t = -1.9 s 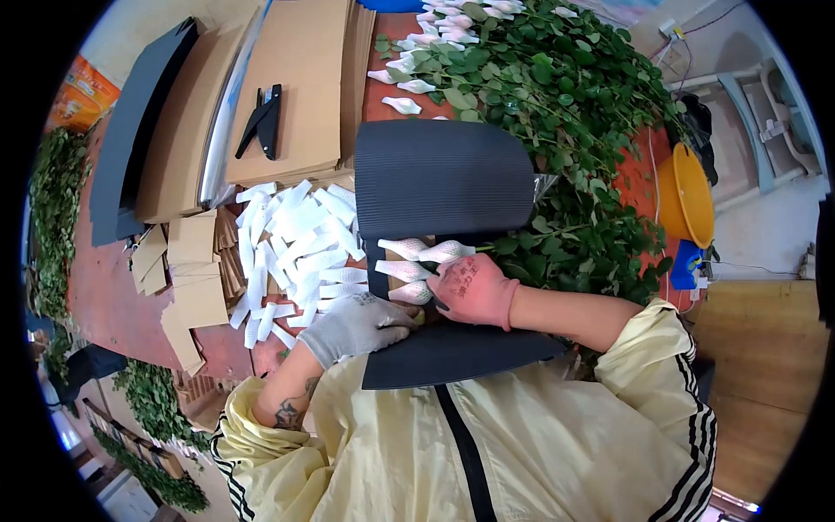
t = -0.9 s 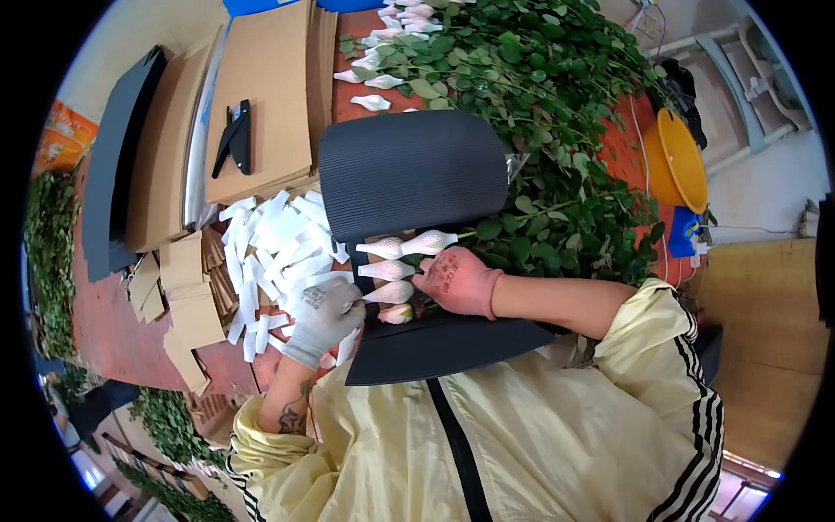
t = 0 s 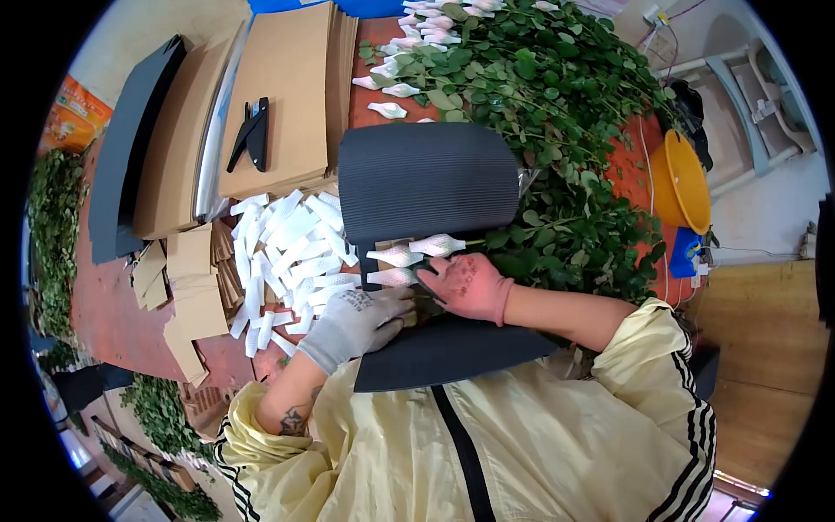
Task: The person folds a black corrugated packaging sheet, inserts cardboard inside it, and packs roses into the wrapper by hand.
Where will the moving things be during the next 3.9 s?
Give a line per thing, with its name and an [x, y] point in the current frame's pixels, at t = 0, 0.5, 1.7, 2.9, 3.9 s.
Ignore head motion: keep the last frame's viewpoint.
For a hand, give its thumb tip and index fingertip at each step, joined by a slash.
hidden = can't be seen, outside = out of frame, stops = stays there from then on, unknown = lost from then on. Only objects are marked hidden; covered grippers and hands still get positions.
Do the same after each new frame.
left hand: [401, 323]/[411, 305] [401, 324]/[409, 305] [405, 300]/[410, 278] [400, 310]/[403, 284] [379, 312]/[391, 291]
right hand: [439, 293]/[427, 271] [441, 289]/[427, 266] [444, 286]/[427, 269] [430, 270]/[415, 252] [427, 257]/[419, 243]

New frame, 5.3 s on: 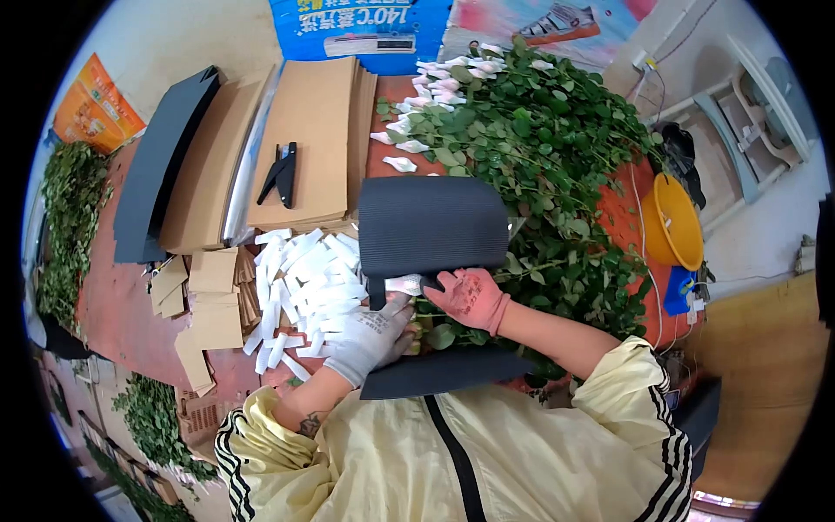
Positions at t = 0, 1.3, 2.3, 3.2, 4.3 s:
left hand: [407, 334]/[404, 307] [409, 339]/[410, 310] [417, 346]/[414, 316] [380, 285]/[378, 295] [397, 324]/[410, 315]
right hand: [442, 300]/[428, 291] [428, 291]/[417, 277] [427, 299]/[411, 287] [428, 290]/[419, 275] [446, 315]/[437, 288]

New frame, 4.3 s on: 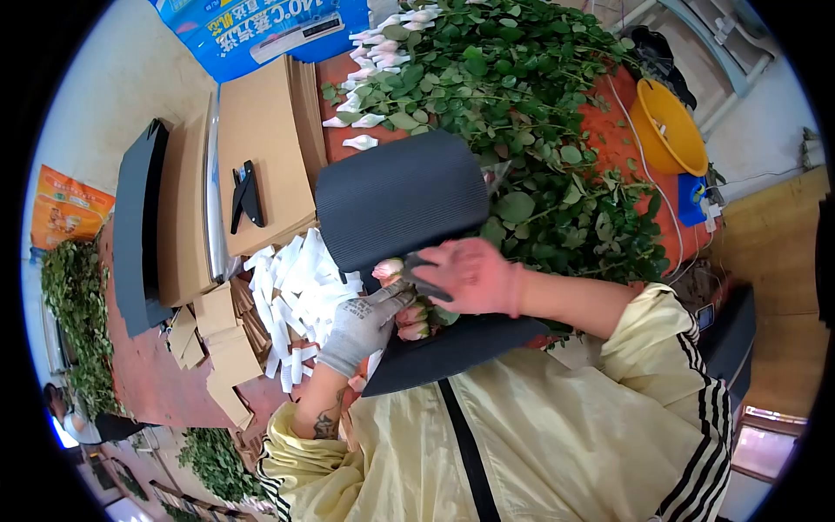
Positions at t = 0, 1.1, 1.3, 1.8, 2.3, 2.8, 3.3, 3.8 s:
black corrugated packaging sheet: [410, 238] [429, 284] [434, 272] [436, 271] [428, 271] [429, 284] [434, 294] [425, 267]
small brown cardboard piece: hidden [195, 376] [195, 376] [197, 369] [388, 328] [426, 297] [415, 296] [412, 295]
left hand: [394, 312]/[405, 299] [375, 389]/[384, 356] [264, 358]/[235, 338] [234, 383]/[217, 364] [354, 350]/[365, 319] [390, 348]/[402, 340] [421, 380]/[413, 354] [433, 358]/[427, 343]
right hand: [437, 293]/[421, 268] [423, 332]/[397, 319] [429, 334]/[405, 315] [431, 334]/[405, 310] [431, 335]/[400, 313] [438, 289]/[418, 271] [427, 286]/[442, 276] [428, 291]/[443, 292]

